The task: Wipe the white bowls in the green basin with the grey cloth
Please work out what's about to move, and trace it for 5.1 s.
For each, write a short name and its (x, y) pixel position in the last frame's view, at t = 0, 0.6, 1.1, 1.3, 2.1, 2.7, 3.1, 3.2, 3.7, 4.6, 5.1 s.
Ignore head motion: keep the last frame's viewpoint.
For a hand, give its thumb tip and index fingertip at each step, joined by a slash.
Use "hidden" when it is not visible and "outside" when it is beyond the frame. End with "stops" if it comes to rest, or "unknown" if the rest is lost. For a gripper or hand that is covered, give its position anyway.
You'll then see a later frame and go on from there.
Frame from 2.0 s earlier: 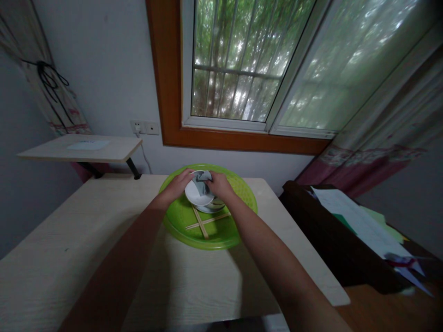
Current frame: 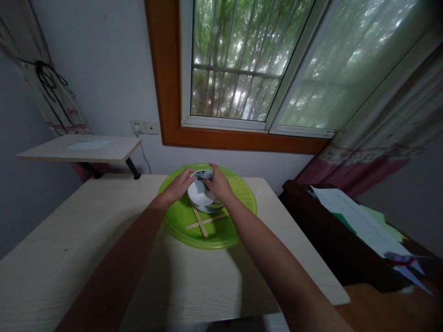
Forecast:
white bowl: (202, 188) (201, 186) (203, 176) (199, 179) (202, 181) (201, 187) (201, 190) (201, 188) (202, 181) (203, 181) (202, 191)
left hand: (195, 177)/(197, 175) (193, 176)/(193, 173) (194, 179)/(193, 166) (189, 182)/(194, 167) (195, 178)/(198, 169) (190, 183)/(198, 175) (194, 181)/(199, 183) unknown
right hand: (204, 180)/(210, 165) (205, 179)/(207, 179) unknown

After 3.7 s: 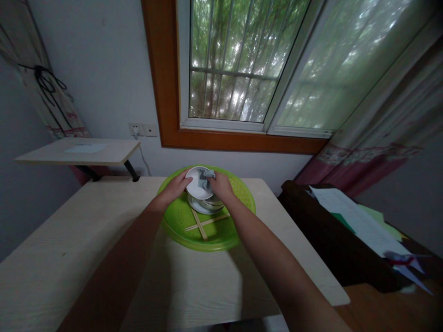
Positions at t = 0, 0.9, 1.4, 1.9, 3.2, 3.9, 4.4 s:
white bowl: (201, 183) (202, 183) (201, 193) (202, 183) (199, 191) stops
left hand: (193, 179)/(196, 170) (195, 179)/(197, 170) (192, 184)/(199, 181) (193, 177)/(196, 173) stops

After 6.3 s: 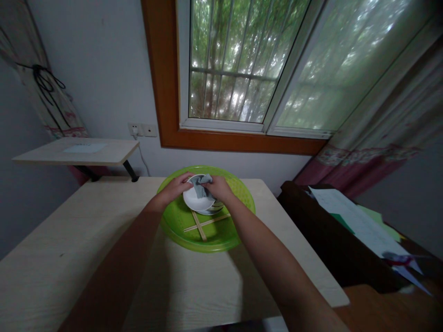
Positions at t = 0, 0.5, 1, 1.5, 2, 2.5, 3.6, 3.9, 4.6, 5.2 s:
white bowl: (199, 193) (202, 181) (199, 186) (199, 184) (200, 181) (200, 188) (199, 189) (201, 181) (199, 189) (200, 188)
grey cloth: (201, 184) (207, 175) (204, 179) (204, 178) (206, 175) (204, 180) (203, 180) (207, 176) (203, 180) (205, 180)
left hand: (192, 185)/(198, 179) (195, 182)/(194, 168) (190, 182)/(195, 172) (195, 181)/(198, 169) (192, 180)/(196, 167) (194, 180)/(199, 174) (193, 176)/(196, 175) (194, 178)/(195, 171) (193, 178)/(196, 175) (192, 179)/(195, 178)
right hand: (203, 184)/(202, 184) (208, 175)/(207, 175) (205, 179)/(205, 179) (205, 177)/(205, 179) (206, 175)/(206, 178) (205, 179)/(204, 179) (206, 179)/(204, 179) (209, 175)/(207, 176) (206, 179)/(204, 179) (205, 180)/(205, 180)

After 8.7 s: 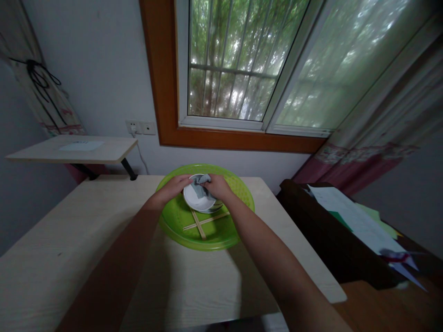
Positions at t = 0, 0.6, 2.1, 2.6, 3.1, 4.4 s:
white bowl: (199, 193) (201, 182) (199, 187) (201, 183) stops
grey cloth: (201, 184) (206, 175) (204, 178) (205, 175) stops
left hand: (195, 180)/(200, 179) (193, 179)/(196, 171) (191, 173)/(195, 172) unknown
right hand: (202, 183)/(202, 183) (207, 176)/(206, 176) (204, 177)/(203, 177) (206, 174)/(205, 174) stops

